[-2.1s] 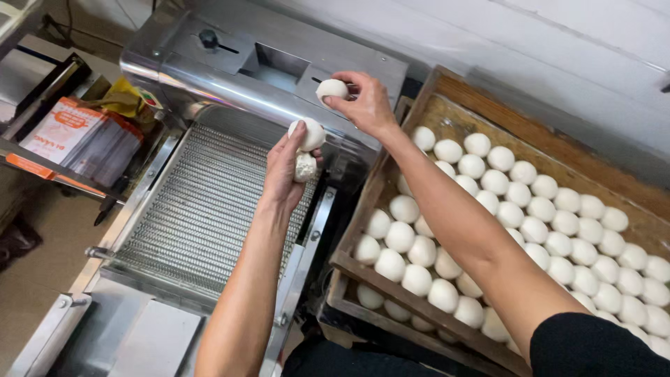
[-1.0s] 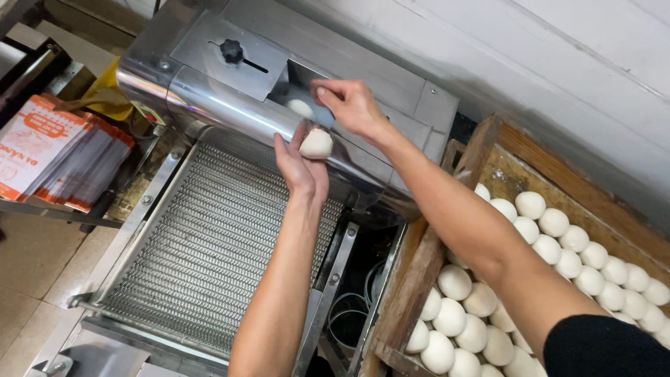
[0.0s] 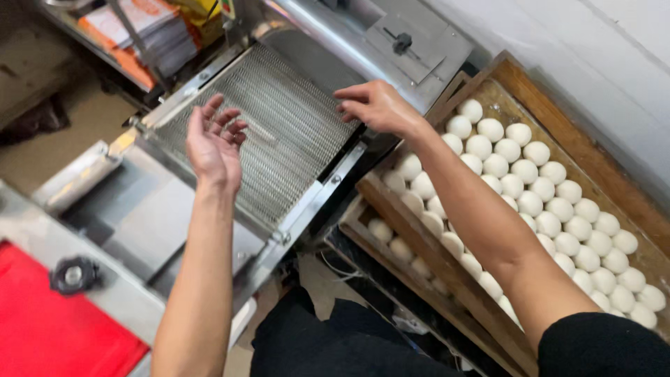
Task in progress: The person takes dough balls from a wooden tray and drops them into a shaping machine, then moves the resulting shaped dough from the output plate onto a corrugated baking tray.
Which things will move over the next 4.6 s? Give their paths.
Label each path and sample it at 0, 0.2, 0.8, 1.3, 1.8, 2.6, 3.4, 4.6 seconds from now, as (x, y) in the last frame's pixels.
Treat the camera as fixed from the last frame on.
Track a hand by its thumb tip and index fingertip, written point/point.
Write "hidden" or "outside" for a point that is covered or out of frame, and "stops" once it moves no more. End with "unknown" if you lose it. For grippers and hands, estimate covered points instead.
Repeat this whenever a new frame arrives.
left hand: (196, 112)/(223, 103) (115, 210)/(145, 193) outside outside outside outside outside outside
right hand: (347, 105)/(339, 93) (267, 188)/(253, 178) outside outside/(134, 373) outside outside outside outside/(63, 363)

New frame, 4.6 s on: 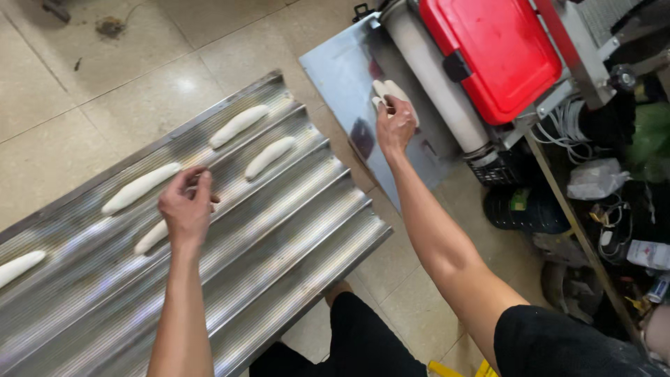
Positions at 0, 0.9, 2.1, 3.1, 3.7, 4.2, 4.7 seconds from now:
elongated dough roll: (383, 104) (327, 192) (313, 176) stops
elongated dough roll: hidden (414, 135) (276, 195) (190, 244) stops
elongated dough roll: hidden (440, 126) (440, 126) (397, 101) (333, 205) (337, 246) (337, 246)
elongated dough roll: hidden (423, 107) (423, 107) (423, 107) (423, 107) (415, 109) (262, 225)
left hand: (208, 174)/(207, 168) (311, 186)/(312, 186) (255, 185)/(254, 183) (317, 169)/(314, 166) (302, 199)/(300, 201) (301, 200)/(294, 204) (254, 189)/(256, 181)
right hand: (381, 103)/(387, 96) (339, 187)/(330, 177) (297, 190)/(288, 178) (392, 111)/(399, 106) (333, 200)/(325, 186) (397, 120)/(411, 107) (281, 202)/(270, 186)

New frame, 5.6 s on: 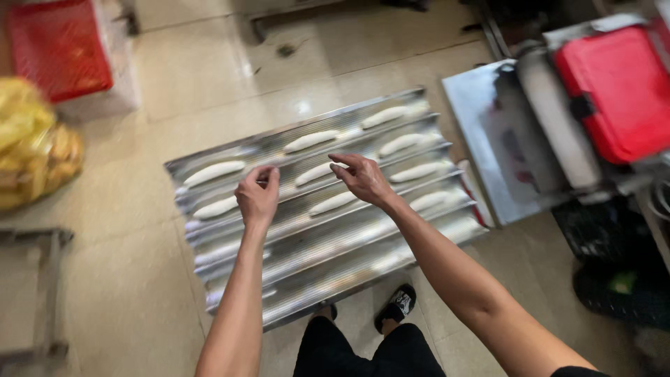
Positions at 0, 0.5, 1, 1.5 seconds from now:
left hand: (275, 169)/(271, 169) (617, 240)/(608, 234) outside outside
right hand: (333, 168)/(330, 155) outside/(667, 235) outside outside

